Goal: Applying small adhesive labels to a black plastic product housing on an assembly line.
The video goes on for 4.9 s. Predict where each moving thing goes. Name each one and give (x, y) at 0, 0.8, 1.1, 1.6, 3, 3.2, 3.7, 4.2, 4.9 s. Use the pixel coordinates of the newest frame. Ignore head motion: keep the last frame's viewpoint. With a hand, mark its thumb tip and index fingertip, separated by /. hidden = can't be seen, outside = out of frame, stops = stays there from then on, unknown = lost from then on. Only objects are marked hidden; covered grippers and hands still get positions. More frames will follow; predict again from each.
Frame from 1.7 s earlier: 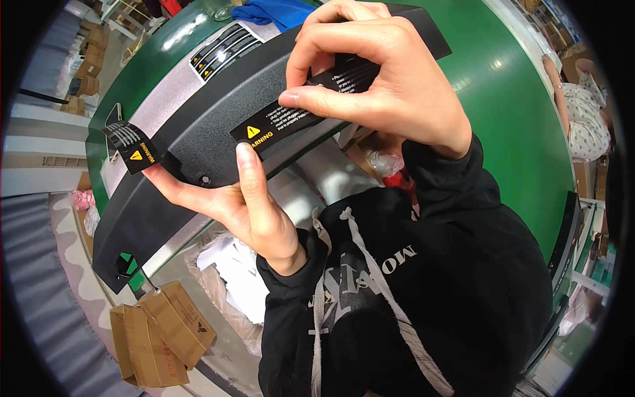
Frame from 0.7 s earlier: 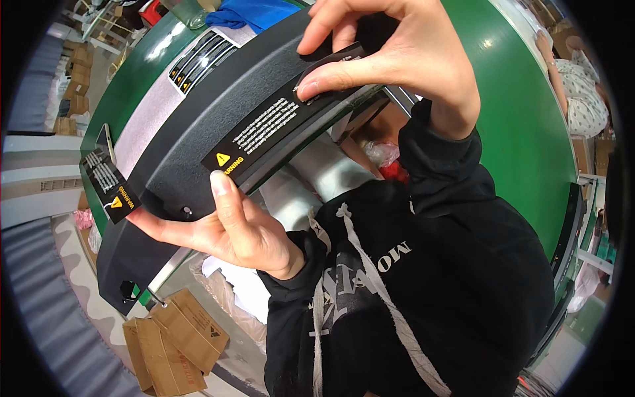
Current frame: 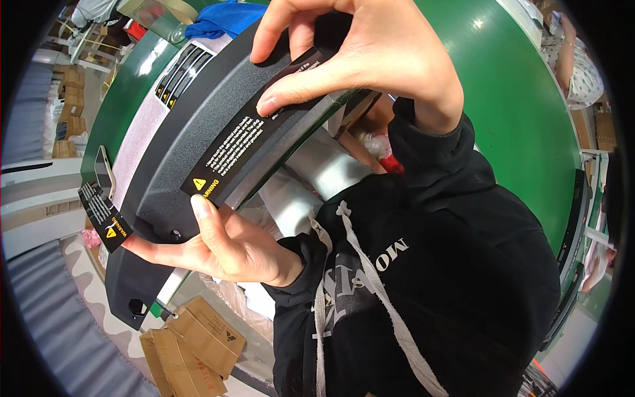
black plastic housing: (213, 124) (220, 116) (231, 110) (212, 123) outside outside outside stops
black warning label: (102, 213) (105, 212) (108, 219) (111, 232) (124, 130) (149, 113) (168, 90) outside (140, 18)
left hand: (187, 200)/(115, 225) (191, 204)/(122, 224) (185, 223)/(130, 234) (195, 211)/(131, 227) (181, 130)/(142, 126) (177, 131)/(151, 127) (146, 160)/(149, 127) unknown
right hand: (278, 97)/(281, 48) (302, 81)/(312, 19) (227, 225)/(191, 219) (411, 54)/outside (481, 2)/(469, 27) outside/(453, 21) (200, 41)/(192, 31) outside (141, 8)/(162, 2)

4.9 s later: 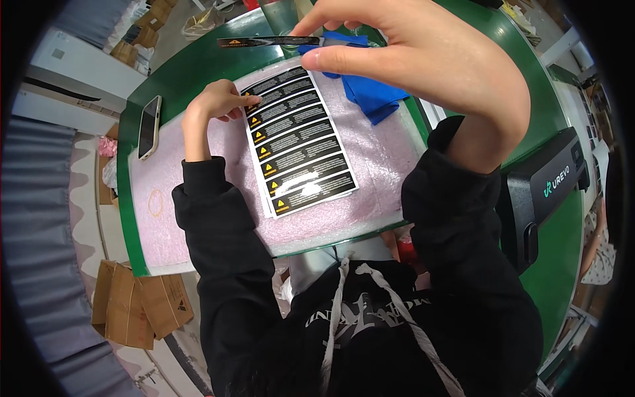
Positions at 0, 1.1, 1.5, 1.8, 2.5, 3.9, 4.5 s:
black warning label: (273, 42) (317, 21) (320, 27) (294, 36) (265, 47) (268, 37) (266, 42)
left hand: (261, 99)/(236, 109) (263, 101)/(232, 118) (267, 99)/(238, 126) (267, 99)/(239, 126) (269, 97)/(240, 126) (249, 84)/(234, 98) (253, 83)/(245, 92)
right hand: (286, 40)/(309, 29) (350, 37)/(353, 30) (341, 32)/(359, 30) (348, 39)/(349, 19) (275, 98)/(272, 49) (276, 87)/(272, 38) (275, 91)/(271, 42)

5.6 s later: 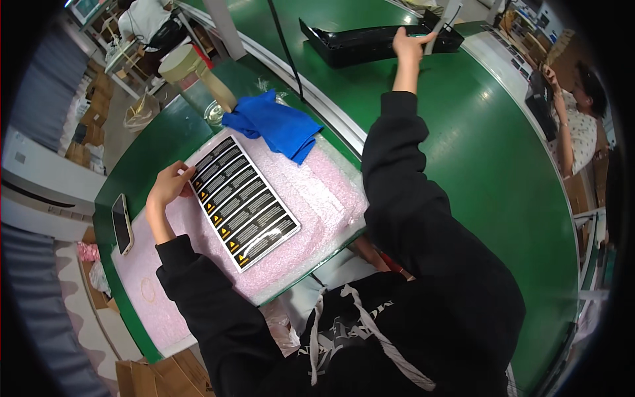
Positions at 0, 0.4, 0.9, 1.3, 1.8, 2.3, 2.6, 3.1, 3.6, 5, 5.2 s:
black plastic housing: (379, 44) (384, 47) (418, 22) (455, 93) (180, 252) (221, 266) (226, 262) (219, 272) (220, 272) (228, 269) (228, 268)
black warning label: (439, 30) (430, 35) (499, 13) (439, 42) (134, 315) (306, 192) (429, 210) (267, 335) (270, 329) (280, 316) (281, 318)
left hand: (193, 166)/(190, 173) (195, 163)/(196, 163) (163, 163)/(162, 154) (218, 281)/(203, 245) (175, 313)/(172, 279) (205, 334)/(209, 311) (236, 332)/(241, 319) (249, 337)/(212, 305) (220, 342)/(223, 304) (228, 341)/(250, 326) (230, 342)/(253, 325)
right hand: (398, 27)/(439, 33) (405, 33)/(433, 47) (453, 21)/(491, 15) unknown

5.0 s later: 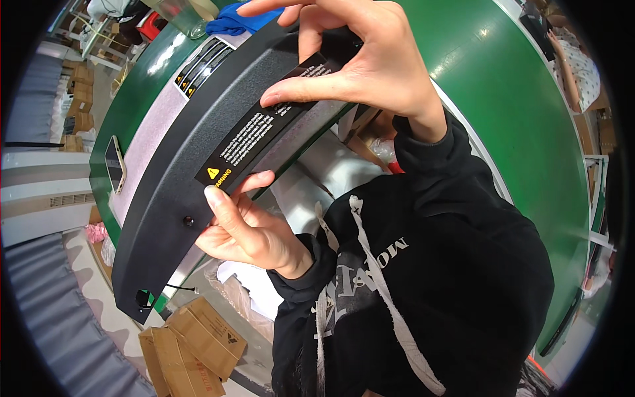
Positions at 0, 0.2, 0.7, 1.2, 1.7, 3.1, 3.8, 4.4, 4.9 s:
black plastic housing: (213, 129) (215, 126) (217, 126) (218, 126) (226, 110) (452, 5) outside (527, 18) (527, 18)
black warning label: (263, 117) (264, 118) (263, 119) (259, 123) (252, 134) hidden hidden hidden hidden
sheet of warning labels: (203, 67) (203, 67) (203, 67) (203, 67) (203, 67) (229, 87) (228, 89) (212, 86) (217, 74)
left hand: (205, 192)/(234, 173) (206, 192)/(237, 171) (202, 191)/(229, 170) (204, 196)/(234, 184) (211, 202)/(231, 196) (229, 127)/(221, 142) (217, 137)/(216, 137) (217, 126)/(219, 122) (236, 108)/(236, 104)
right hand: (277, 91)/outside (278, 91)/outside (277, 80)/(245, 6) (323, 35)/outside (314, 112)/(284, 95) (510, 44)/(498, 61) (454, 5)/(455, 17) (232, 128)/(230, 112) (246, 112)/(248, 101)

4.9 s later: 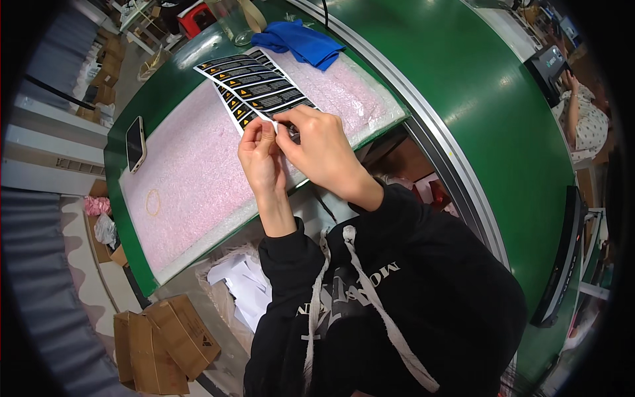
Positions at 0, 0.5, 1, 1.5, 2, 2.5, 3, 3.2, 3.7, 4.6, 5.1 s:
sheet of warning labels: (258, 87) (253, 98) (263, 100) stops
black warning label: hidden (285, 98) (302, 83) (262, 101) (216, 110) (180, 118) (215, 94) (226, 88) (228, 92) (233, 99) (237, 99)
black warning label: hidden (299, 110) (301, 116) (303, 124) (306, 134) (319, 109) (300, 80) (299, 79) (292, 86) (286, 94) (285, 97)
left hand: (267, 123)/(268, 119) (252, 133)/(252, 131) (278, 153)/(284, 128) (278, 182)/(269, 128) (274, 190)/(238, 143) (231, 163)/(195, 149) (264, 150)/(235, 127) (265, 151)/(236, 125) (265, 150)/(239, 125) (265, 151)/(242, 128) (265, 150)/(247, 128)
right hand: (278, 129)/(281, 119) (299, 91)/(301, 88) (320, 111)/(312, 97) (298, 146)/(281, 121) (292, 162)/(299, 134) (320, 125)/(316, 109) (317, 110)/(305, 85) (317, 111)/(306, 85) (312, 117)/(300, 91) (306, 129)/(292, 99) (307, 131)/(293, 104)

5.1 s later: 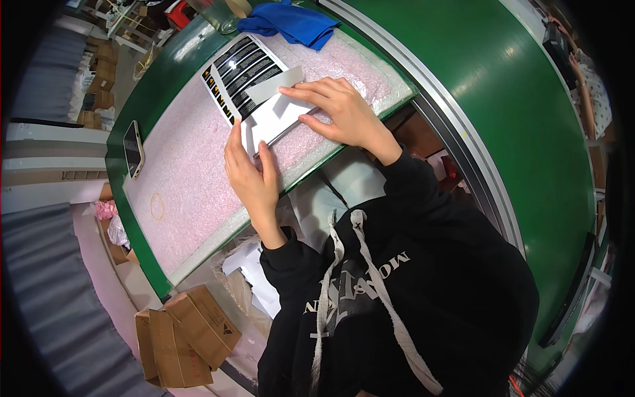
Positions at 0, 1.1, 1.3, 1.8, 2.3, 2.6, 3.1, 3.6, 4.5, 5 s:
black warning label: (224, 93) (238, 101) (240, 100) (247, 101) (237, 112) (236, 112) (236, 98) (236, 103) (243, 98) (243, 97)
black warning label: (275, 85) (285, 95) (284, 96) (284, 96) (285, 96) (285, 96) (285, 95) (286, 96) (287, 94) hidden
left hand: (261, 144)/(239, 123) (262, 145)/(251, 128) (261, 146)/(251, 128) (261, 146)/(253, 132) (261, 144)/(247, 137) (262, 145)/(249, 137) (263, 144)/(242, 126) (260, 146)/(249, 128) (260, 146)/(251, 128) (261, 146)/(243, 124)

